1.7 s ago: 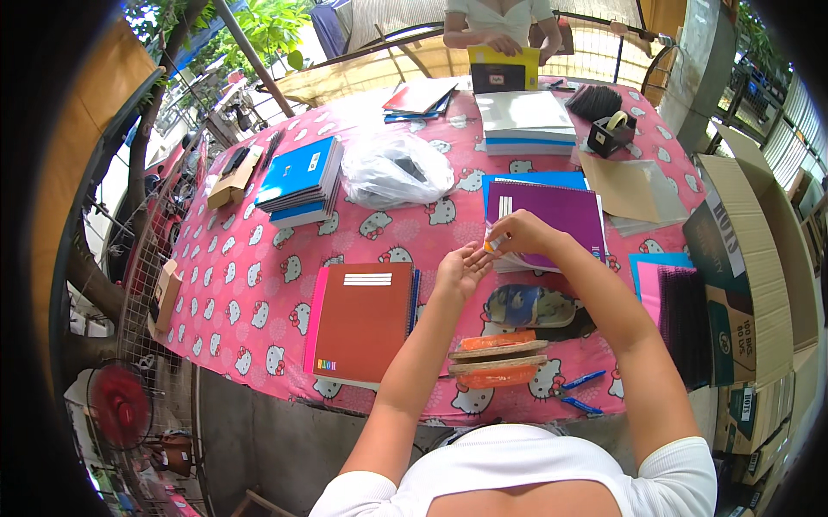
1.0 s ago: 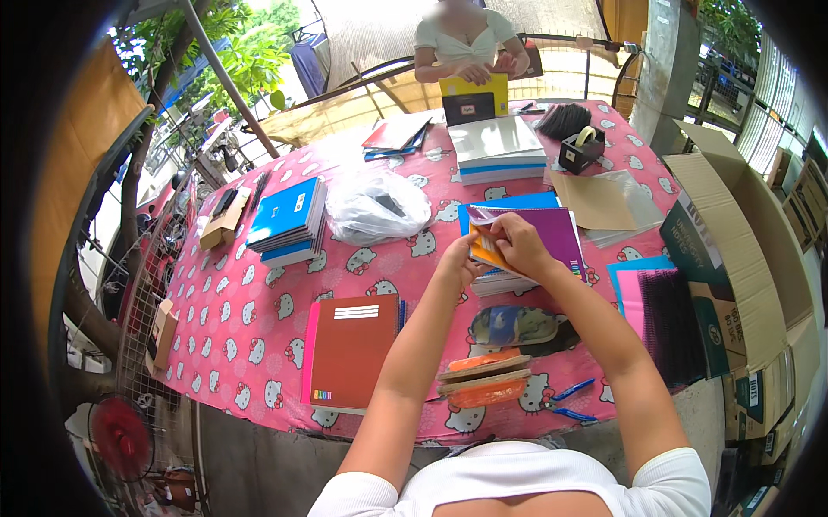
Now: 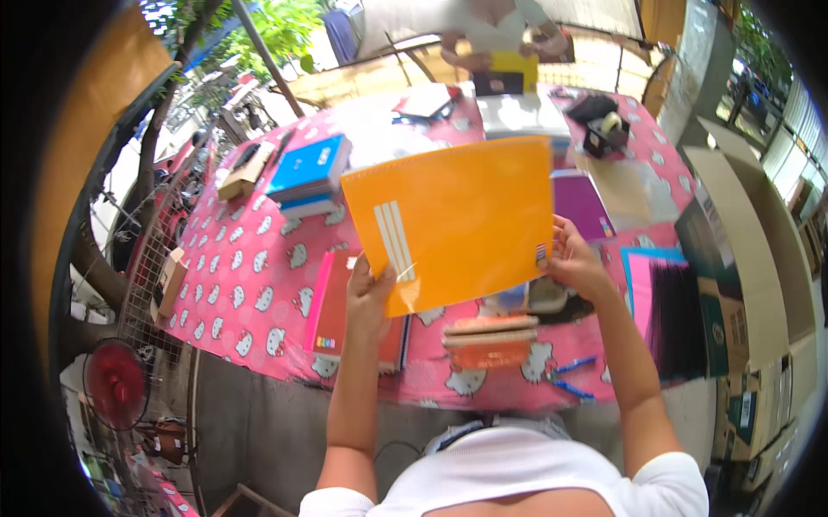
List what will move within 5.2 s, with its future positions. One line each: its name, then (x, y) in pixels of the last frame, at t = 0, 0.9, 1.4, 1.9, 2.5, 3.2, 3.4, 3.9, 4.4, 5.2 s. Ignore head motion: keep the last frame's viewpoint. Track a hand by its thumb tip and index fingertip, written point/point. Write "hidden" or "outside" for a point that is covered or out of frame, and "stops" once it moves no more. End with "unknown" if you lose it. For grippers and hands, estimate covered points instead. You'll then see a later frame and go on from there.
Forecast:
orange notebook: (453, 225) (467, 333) (481, 322) (478, 322) (476, 316) (496, 315) (496, 321) (494, 324) (492, 326) (483, 332)
left hand: (391, 266)/(384, 240) (518, 340)/(470, 280) (426, 311)/(396, 296) (485, 326)/(431, 285) (426, 310)/(388, 280) (550, 340)/(558, 289) (552, 321)/(556, 302) (567, 337)/(563, 329) (563, 342)/(564, 330) (561, 352)/(560, 338)
right hand: (538, 254)/(538, 228) (531, 349)/(530, 339) (545, 347)/(548, 331) (535, 356)/(540, 344) (543, 358)/(565, 320) (641, 286)/(652, 288) (649, 280)/(657, 281) (599, 346)/(601, 327) (593, 355)/(594, 345) (581, 350)/(585, 329)

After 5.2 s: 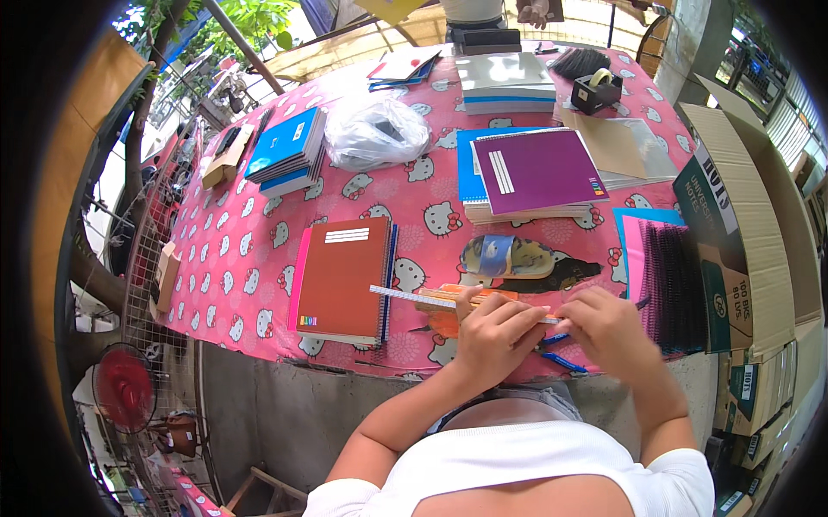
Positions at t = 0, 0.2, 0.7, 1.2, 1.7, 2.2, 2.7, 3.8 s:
orange notebook: (455, 305) (461, 307) (470, 302) (473, 303) (468, 298) (482, 295) (483, 300) (537, 293)
black spiral binding coil: (595, 311) (586, 318) (575, 317) (557, 303) (546, 301) (537, 292) (507, 284) (548, 271)
camouflage slipper with blue strap: (507, 258) (507, 256) (564, 283) (572, 250) (534, 260) (471, 246) (459, 226) (505, 253)
blue-handled cutting pliers: (554, 352) (554, 352) (554, 352) (554, 352) (554, 352) (554, 352) (554, 352) (518, 337)
left hand: (542, 326)/(541, 310) (541, 327)/(535, 307) (532, 321)/(519, 311) (493, 310)/(474, 291) (469, 299)/(449, 282) (436, 286)/(406, 264) (399, 278)/(385, 256) (491, 293)/(480, 290)
right hand: (565, 324)/(568, 301) (537, 271)/(542, 250) (569, 291)/(560, 269) (565, 292)/(547, 258) (528, 279)/(512, 252) (492, 268)/(467, 240) (466, 260)/(446, 231) (514, 354)/(535, 312)

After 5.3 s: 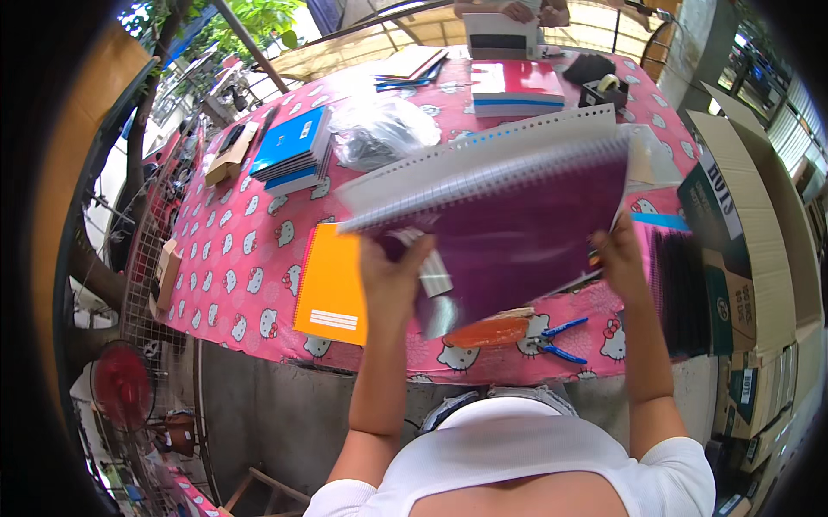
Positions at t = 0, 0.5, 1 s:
purple notebook: (498, 233) (474, 301) (475, 293)
left hand: (427, 237)/(386, 210) (426, 318)/(390, 295) (504, 306)/(490, 268)
right hand: (589, 235)/(592, 216) (548, 311)/(551, 289) (548, 326)/(544, 304)

